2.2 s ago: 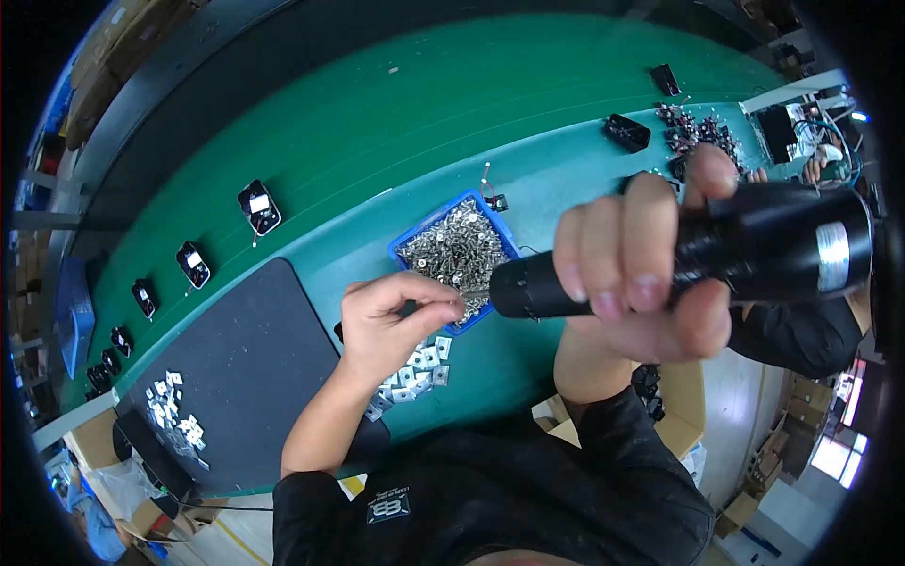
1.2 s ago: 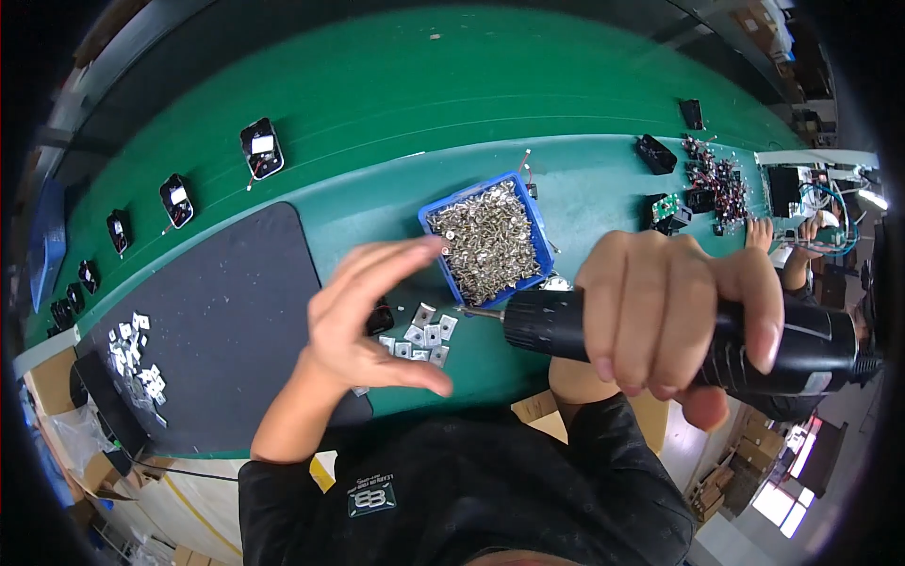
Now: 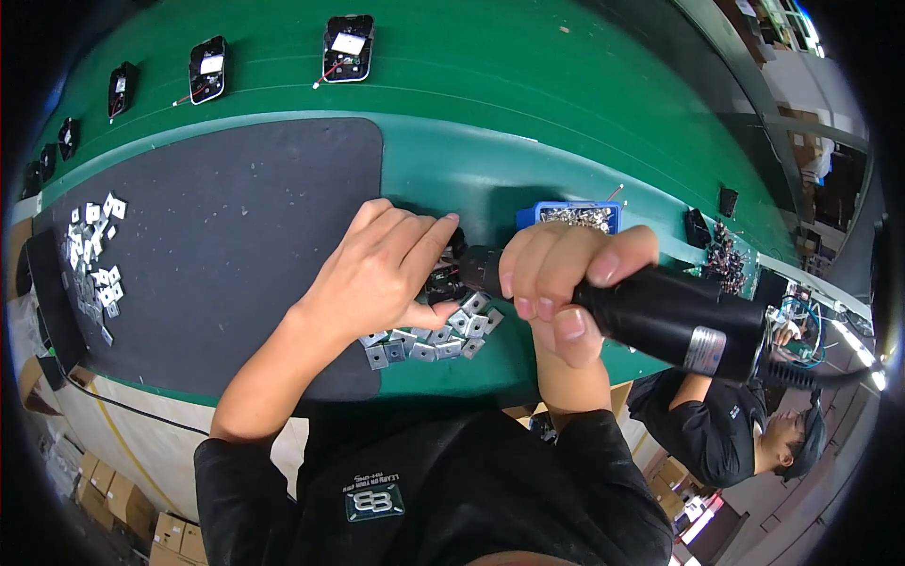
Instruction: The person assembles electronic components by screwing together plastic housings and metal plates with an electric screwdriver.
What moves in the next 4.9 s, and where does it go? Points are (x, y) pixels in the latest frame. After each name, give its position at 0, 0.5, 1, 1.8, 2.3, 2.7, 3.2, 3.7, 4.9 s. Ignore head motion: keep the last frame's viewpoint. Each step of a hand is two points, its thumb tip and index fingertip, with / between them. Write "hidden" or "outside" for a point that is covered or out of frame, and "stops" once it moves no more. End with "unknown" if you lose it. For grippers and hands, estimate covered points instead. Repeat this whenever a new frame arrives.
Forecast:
black electric screwdriver: (629, 301) (603, 331) (559, 363) (714, 451) (727, 460) (724, 454) (714, 452) (707, 442) (747, 385)
black plastic housing: (444, 269) (445, 272) (475, 112) (404, 35) stops
left hand: (448, 302)/(449, 221) (453, 307)/(453, 220) (463, 138)/(483, 66) (472, 354)/(479, 333) (497, 390)/(523, 365) (504, 373)/(501, 353) (507, 369)/(502, 351) (533, 386)/(518, 355) (481, 284)/(488, 258)
right hand: (553, 324)/(607, 259) (498, 346)/(565, 294) (508, 386)/(560, 296) (705, 523)/(805, 456) (707, 525)/(788, 475) (714, 515)/(794, 464) (696, 511)/(759, 485) (699, 494)/(758, 456) (747, 428)/(784, 361)

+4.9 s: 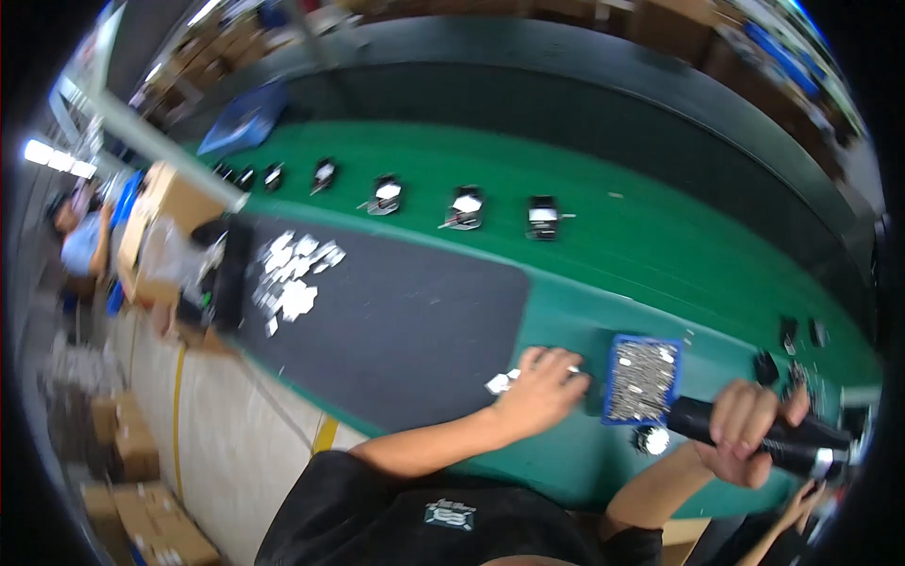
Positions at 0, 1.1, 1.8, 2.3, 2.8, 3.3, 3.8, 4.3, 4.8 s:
black electric screwdriver: (756, 433) (785, 427) (771, 482) (775, 460) (695, 467) (752, 491) (731, 476) (793, 382) (674, 362)
black plastic housing: (789, 333) (789, 333) (789, 333) (789, 333) (789, 333) (789, 333) (783, 316) (647, 300) (573, 331)
small square metal plate: hidden hidden hidden hidden (742, 305) (774, 306) (770, 299) (626, 283) (578, 333)
left hand: (577, 400)/(585, 379) (587, 378)/(585, 369) (587, 375)/(587, 365) (602, 340)/(606, 324) (739, 307)/(735, 300) (773, 307)/(771, 298) (769, 297)/(770, 283) (625, 280)/(632, 264) (554, 370)/(590, 309)
right hand: (759, 469)/(794, 409) (801, 436)/(828, 377) (775, 496)/(821, 435) (736, 464)/(777, 398) (652, 506)/(711, 444) (729, 520)/(767, 472) (700, 498)/(750, 443) (737, 394)/(760, 346) (656, 363)/(698, 333)

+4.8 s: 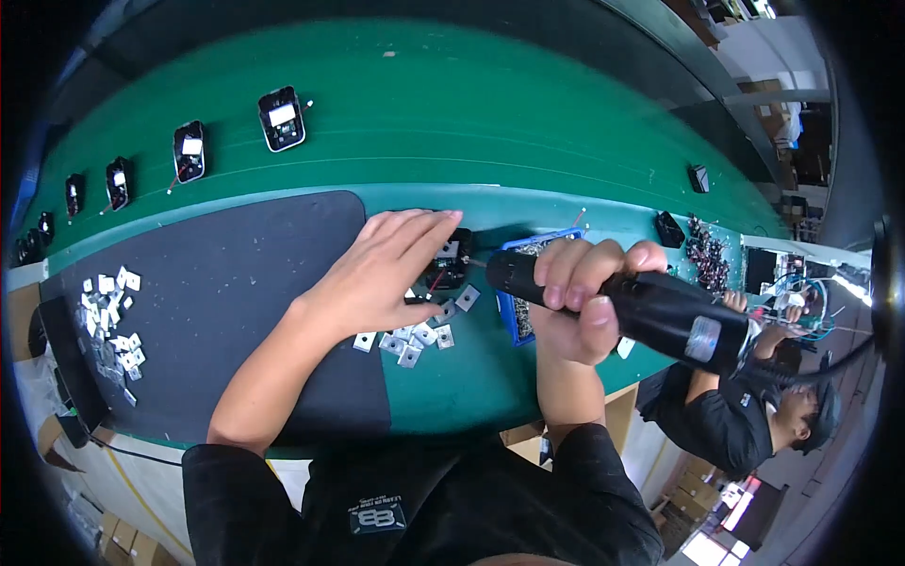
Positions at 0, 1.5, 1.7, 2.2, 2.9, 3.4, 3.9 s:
black electric screwdriver: (622, 301) (572, 281) (680, 321) (674, 291) (708, 356) (709, 360) (711, 373)
black plastic housing: (445, 262) (450, 248) (437, 195) (421, 103) stops
small square metal plate: (447, 250) (456, 245) (435, 185) hidden hidden hidden hidden
left hand: (430, 302)/(454, 217) (446, 284)/(472, 216) (425, 223)/(450, 154) (404, 239)/(429, 175) (538, 308)/(569, 280) (545, 307)/(570, 292) (551, 321)/(574, 308)
right hand: (602, 311)/(643, 252) (533, 292)/(595, 238) (702, 343)/(752, 294) (661, 274)/(708, 245) (734, 396)/(778, 333) (738, 408)/(779, 353) (738, 419)/(783, 369)

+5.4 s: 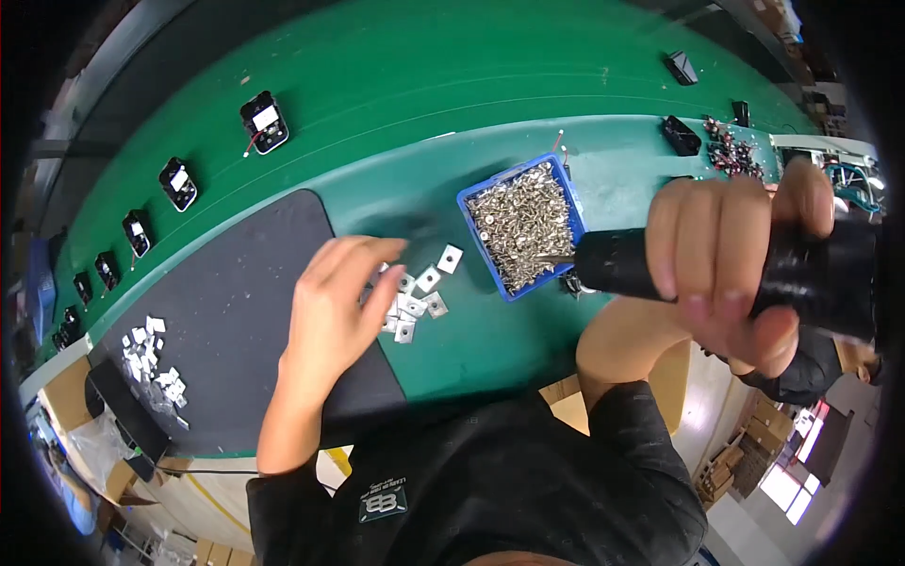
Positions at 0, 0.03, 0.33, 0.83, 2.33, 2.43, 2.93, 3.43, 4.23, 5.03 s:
black electric screwdriver: (735, 266) (741, 264) (785, 209) (787, 322) (706, 340) (709, 338) (737, 409) (777, 184) (519, 243) (479, 233)
black plastic housing: (682, 67) (682, 67) (682, 67) (682, 67) (682, 67) (682, 67) (658, 70) (419, 223) (392, 235) (397, 233)
small square metal plate: (383, 268) (383, 268) (376, 265) hidden (635, 50) (632, 47) (616, 48) (387, 199) (414, 221) (415, 220)
left hand: (415, 285)/(413, 249) (397, 282)/(392, 251) (370, 281)/(359, 263) (370, 187)/(362, 183) (635, 50)/(628, 41) (634, 51)/(627, 43) (613, 44)/(611, 32) (380, 199)/(372, 173) (427, 264)/(404, 188) (424, 263)/(409, 191)
right hand: (745, 377)/(811, 218) (762, 362)/(814, 179) (725, 255)/(702, 88) (695, 338)/(760, 250) (760, 450)/(761, 424) (765, 445)/(763, 415) (690, 398)/(758, 311) (730, 208)/(740, 141) (504, 260)/(563, 156) (470, 250)/(510, 152)

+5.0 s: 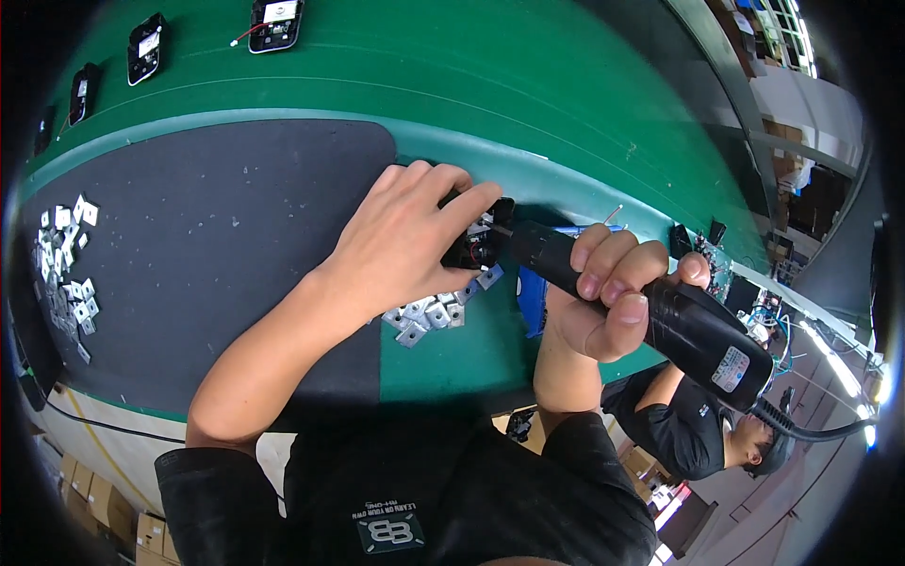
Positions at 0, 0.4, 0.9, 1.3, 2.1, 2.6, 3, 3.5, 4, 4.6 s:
black electric screwdriver: (639, 301) (636, 310) (721, 363) (701, 328) (704, 417) (697, 437) (697, 431) (699, 430) (772, 364) (696, 463)
black plastic housing: (478, 235) (478, 230) (478, 136) (433, 38) stops
small square metal plate: hidden hidden (356, 300) (356, 300) (356, 300) (356, 300) (356, 300) (356, 300) (348, 291) (622, 174)
left hand: (459, 267)/(490, 193) (465, 265)/(491, 188) (444, 169)/(467, 89) (413, 64)/outside (551, 333)/(567, 308) (549, 341)/(577, 327) (555, 356)/(577, 349) (555, 359)/(579, 338) (352, 308)/(341, 288) (616, 183)/(617, 173)
right hand: (629, 312)/(692, 260) (589, 303)/(648, 291) (734, 376)/(783, 326) (687, 312)/(740, 275) (722, 471)/(772, 426) (712, 500)/(761, 456) (722, 485)/(777, 444) (699, 490)/(755, 459) (769, 409)/(788, 324) (670, 458)/(727, 424)

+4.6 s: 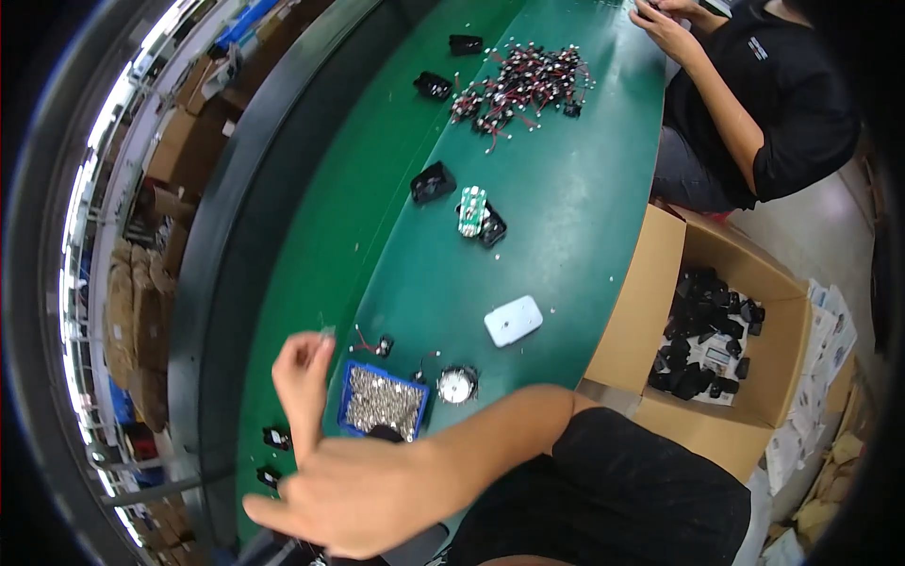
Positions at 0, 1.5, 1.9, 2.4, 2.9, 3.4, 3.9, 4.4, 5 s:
black electric screwdriver: (304, 531) (439, 375) (300, 428) (272, 449) (294, 463) (294, 460) (297, 476) (302, 425) (304, 413)
black plastic housing: (433, 86) (398, 124) (292, 414) (356, 439) (359, 442) (355, 440) (353, 443) (298, 409) (288, 422)
small square metal plate: (327, 333) (396, 119) (368, 247) (351, 438) (353, 436) hidden hidden hidden hidden
left hand: (330, 344)/(323, 343) (388, 124)/(382, 118) (299, 424)/(291, 415) (380, 461)/(330, 431) (385, 449)/(336, 425) (382, 448)/(334, 423) (379, 446)/(333, 425) (319, 411)/(280, 395) (387, 454)/(367, 447)
right hand: (329, 528)/(279, 499) (324, 479)/(301, 436) (332, 448)/(276, 389) (275, 463)/(235, 406) (299, 477)/(271, 441) (298, 472)/(274, 439) (311, 485)/(295, 466) (291, 436)/(249, 369) (297, 417)/(264, 364)

